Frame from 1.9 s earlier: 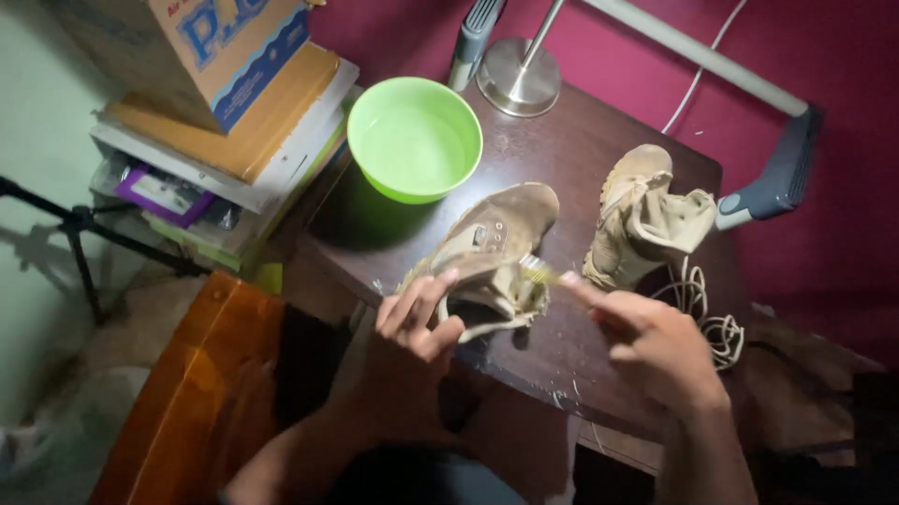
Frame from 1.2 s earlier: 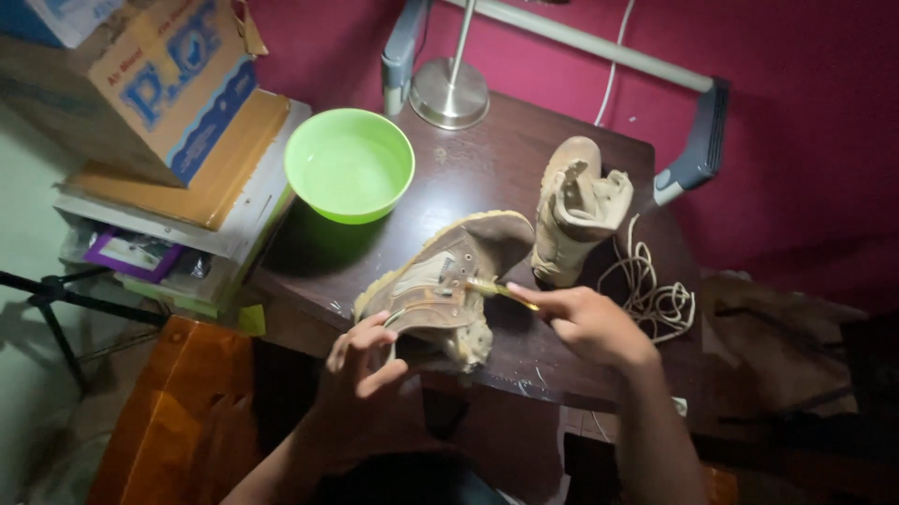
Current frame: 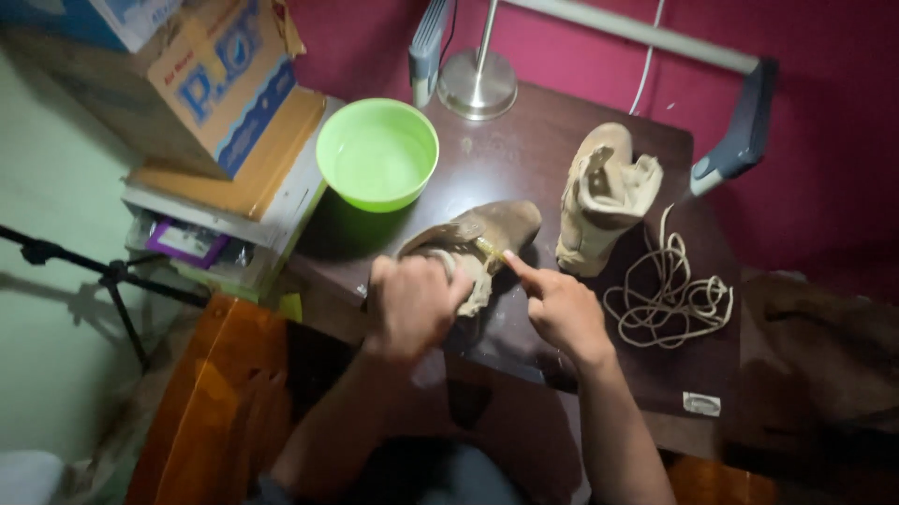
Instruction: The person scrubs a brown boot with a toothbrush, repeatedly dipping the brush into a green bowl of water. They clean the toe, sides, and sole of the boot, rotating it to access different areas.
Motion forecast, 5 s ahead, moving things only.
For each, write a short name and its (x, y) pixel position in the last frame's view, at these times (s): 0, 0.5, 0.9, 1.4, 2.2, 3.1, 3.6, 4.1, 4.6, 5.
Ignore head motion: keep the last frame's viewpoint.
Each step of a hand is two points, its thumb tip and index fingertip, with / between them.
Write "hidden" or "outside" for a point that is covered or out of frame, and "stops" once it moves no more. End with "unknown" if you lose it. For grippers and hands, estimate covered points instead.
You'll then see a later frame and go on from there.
brown boot: (464, 252) (467, 247) (461, 240) (461, 241) (447, 234) (458, 242) (468, 254) (461, 254) stops
yellow toothbrush: (496, 254) (497, 245) (496, 231) (483, 255) (493, 231) (469, 254) (486, 240) (516, 244) (469, 300) (527, 252)
left hand: (467, 269)/(439, 287) (470, 224)/(427, 266) (431, 251)/(422, 277) (420, 255)/(412, 289) (412, 251)/(411, 245) (412, 268)/(409, 300) (440, 293)/(431, 318) (424, 289)/(423, 313) (416, 290)/(417, 316) (413, 284)/(414, 313)
right hand: (540, 296)/(505, 257) (527, 287)/(502, 251) (530, 276)/(502, 237) (516, 304)/(490, 260) (525, 284)/(502, 232) (499, 297)/(487, 286) (525, 282)/(501, 242) (554, 314)/(527, 243) (527, 325)/(490, 298) (583, 310)/(540, 251)

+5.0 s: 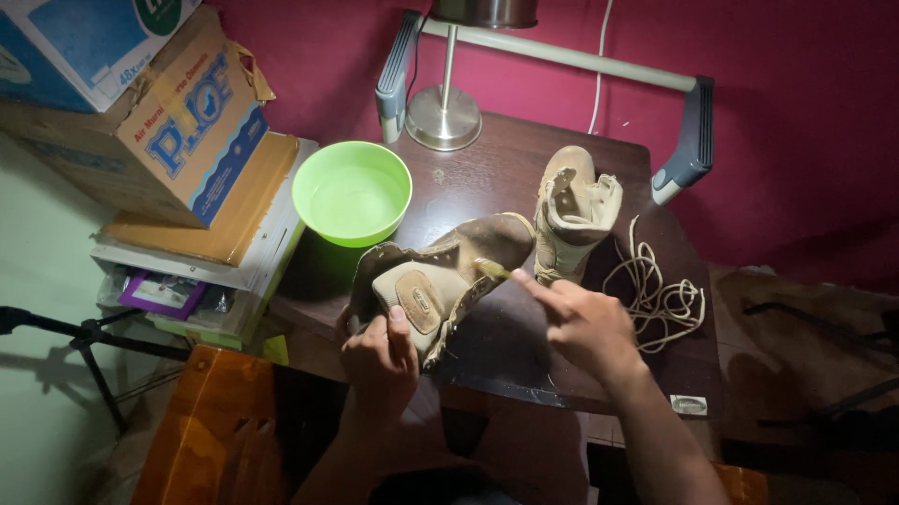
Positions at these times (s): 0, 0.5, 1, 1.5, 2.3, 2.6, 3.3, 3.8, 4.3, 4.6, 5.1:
brown boot: (438, 283) (441, 288) (446, 287) (456, 303) (460, 305) (461, 304) (467, 291) (459, 283) (456, 273) (446, 265) (441, 263)
yellow toothbrush: (504, 274) (506, 271) (506, 259) (522, 269) (546, 268) (538, 279) (543, 287) (573, 270) (562, 275) (558, 272) (547, 274)
left hand: (396, 315)/(400, 344) (406, 333)/(407, 347) (438, 325)/(430, 348) (480, 361)/(464, 339) (491, 368)/(471, 362) (488, 367)/(469, 366) (463, 321)/(448, 349) (443, 311)/(432, 305) (437, 294)/(429, 287) (423, 277)/(409, 289) (424, 281)/(402, 298)
right hand: (564, 324)/(516, 271) (535, 301)/(515, 271) (548, 309)/(515, 262) (559, 331)/(532, 271) (577, 325)/(553, 272) (569, 332)/(548, 286) (572, 338)/(552, 294) (592, 314)/(583, 279) (588, 327)/(567, 284) (576, 327)/(554, 281) (571, 317)/(556, 281)

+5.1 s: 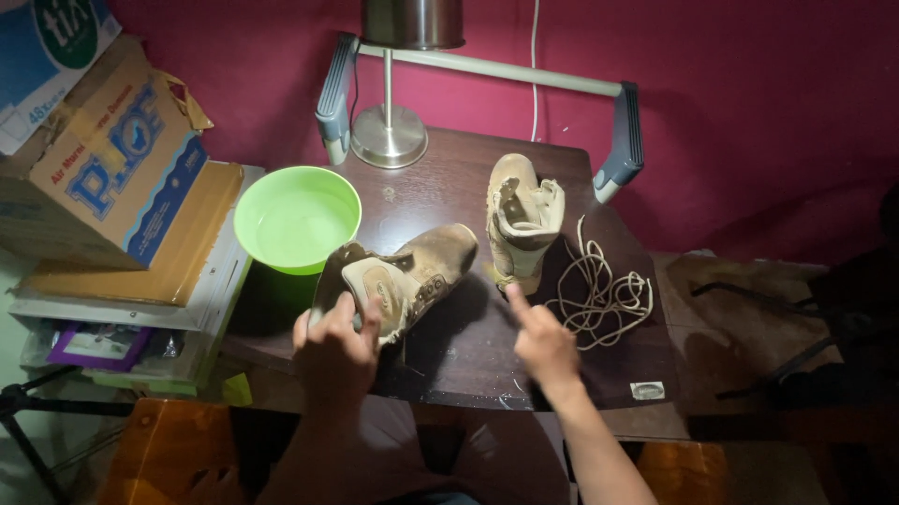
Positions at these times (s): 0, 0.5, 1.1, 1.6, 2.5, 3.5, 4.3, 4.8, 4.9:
brown boot: (396, 283) (424, 339) (425, 350) (423, 355) (414, 325) (403, 330) stops
yellow toothbrush: (504, 282) (501, 287) (523, 291) (481, 298) (482, 290) (430, 311) (416, 249) (393, 309) (422, 253)
left hand: (380, 304)/(359, 322) (445, 425)/(455, 392) (446, 434)/(452, 401) (422, 459)/(450, 474) (421, 372)/(412, 336) (408, 389)/(397, 331) (402, 376)/(394, 374) (397, 385)/(404, 346) (398, 382)/(410, 351)
right hand: (531, 321)/(513, 287) (520, 346)/(505, 296) (535, 342)/(521, 296) (507, 365)/(492, 307) (524, 345)/(499, 329) (493, 333)/(451, 307) (471, 287)/(424, 260) (464, 319)/(407, 296) (477, 293)/(430, 261)

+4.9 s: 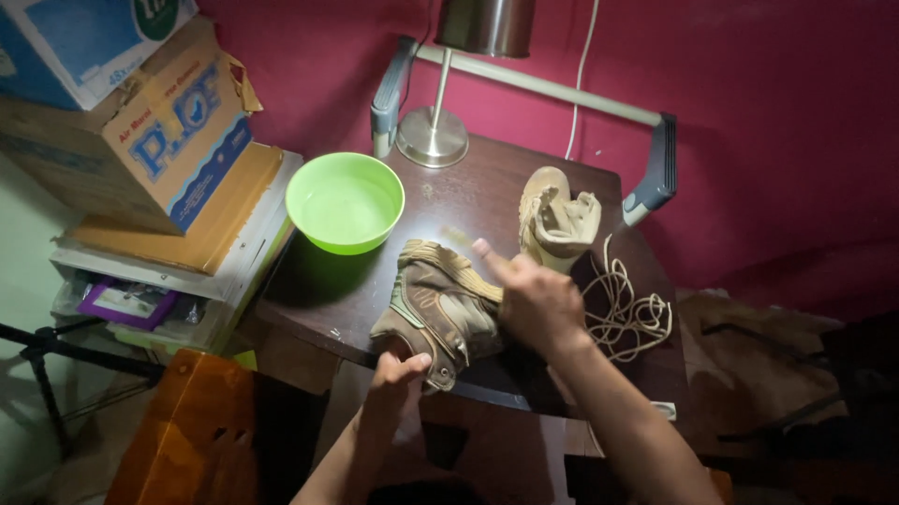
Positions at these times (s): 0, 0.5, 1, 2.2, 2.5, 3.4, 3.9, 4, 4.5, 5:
brown boot: (440, 310) (442, 316) (435, 307) (432, 303) (433, 303) (429, 297) (433, 294) (432, 294) (445, 288) (463, 304)
yellow toothbrush: (468, 243) (480, 296) (528, 295) (516, 308) (499, 309) (498, 294) (485, 327) (513, 281) (495, 275) (457, 313)
left hand: (429, 361)/(441, 336) (421, 372)/(417, 350) (423, 361)/(417, 354) (414, 348)/(413, 306) (413, 346)/(414, 305) (398, 316)/(400, 299) (404, 308)/(404, 294) (403, 309)/(404, 296) (418, 301)/(429, 272) (421, 266)/(418, 218)
right hand: (515, 286)/(474, 251) (522, 366)/(499, 300) (531, 358)/(530, 310) (531, 365)/(519, 318) (518, 374)/(507, 321) (520, 344)/(499, 307) (524, 338)/(494, 321) (541, 321)/(519, 292) (530, 319)/(507, 281) (491, 339)/(462, 314)

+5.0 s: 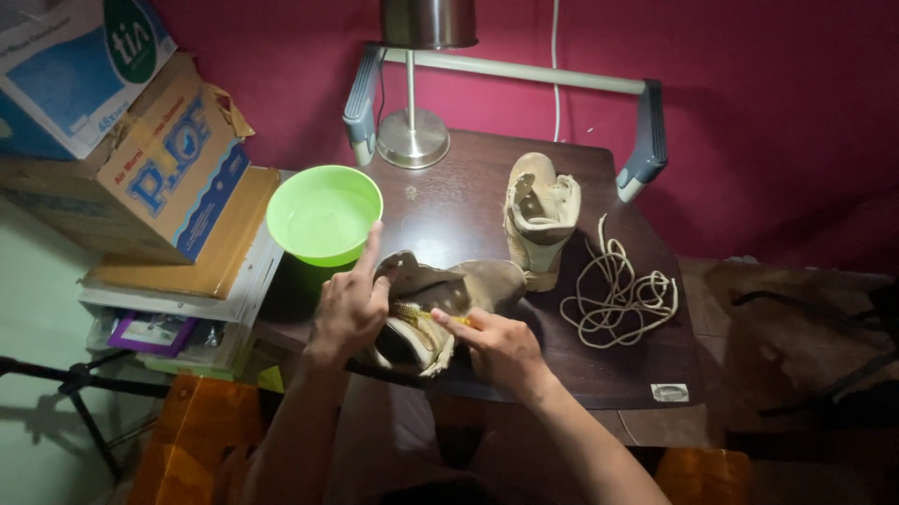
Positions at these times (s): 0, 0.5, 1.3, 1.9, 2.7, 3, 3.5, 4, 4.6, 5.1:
brown boot: (435, 306) (417, 298) (410, 296) (412, 298) (418, 297) (418, 299) (425, 302) (430, 302) (415, 299) (408, 308)
yellow toothbrush: (435, 314) (451, 245) (439, 215) (431, 278) (468, 264) (474, 265) (486, 263) (496, 221) (452, 304) (442, 292)
left hand: (386, 273)/(381, 225) (379, 260)/(397, 232) (371, 263)/(383, 230) (368, 256)/(384, 229) (374, 261)/(396, 233) (374, 263)/(402, 236) (379, 267)/(413, 244) (389, 291)/(404, 264) (387, 346)/(411, 333) (390, 377)/(409, 386)
right hand: (474, 337)/(439, 315) (476, 272)/(454, 271) (475, 255)/(447, 226) (477, 277)/(441, 271) (508, 279)/(468, 272) (506, 278)/(473, 273) (526, 273)/(492, 268) (533, 268)/(503, 228) (504, 332)/(464, 299) (505, 347)/(455, 297)

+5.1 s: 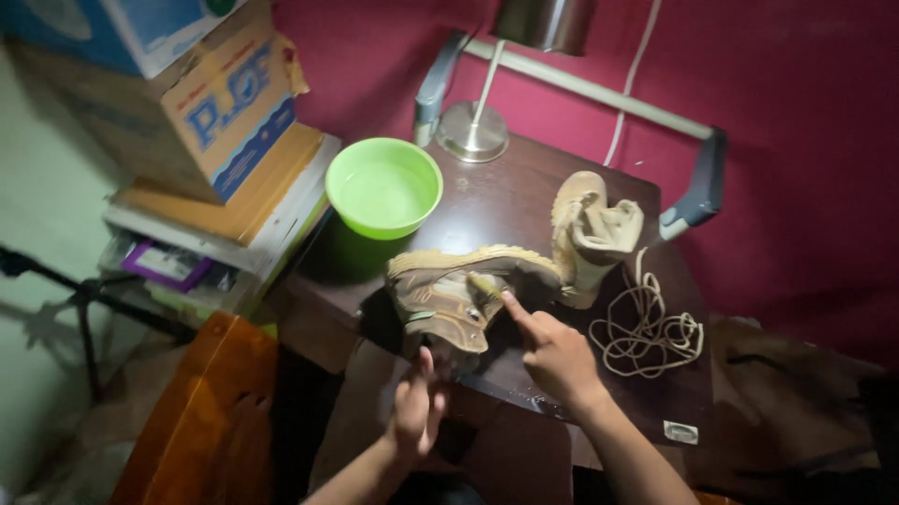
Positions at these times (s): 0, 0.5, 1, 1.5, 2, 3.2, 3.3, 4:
brown boot: (452, 297) (463, 290) (473, 270) (498, 279) (513, 285) (525, 306) (526, 305) (504, 313)
yellow toothbrush: (492, 289) (493, 287) (515, 296) (594, 331) (633, 241) (658, 216) (630, 271) (614, 258)
left hand: (422, 360)/(439, 373) (439, 300)/(438, 294) (478, 334)/(469, 320) (509, 352)/(488, 351) (518, 356)/(499, 364) (523, 396)/(516, 395) (522, 387)/(515, 385) (504, 388)/(493, 380)
right hand: (544, 356)/(504, 296) (531, 336)/(506, 298) (564, 338)/(538, 306) (604, 352)/(597, 342) (653, 311)/(632, 265) (714, 268)/(679, 236) (696, 300)/(667, 287) (637, 311)/(626, 271)

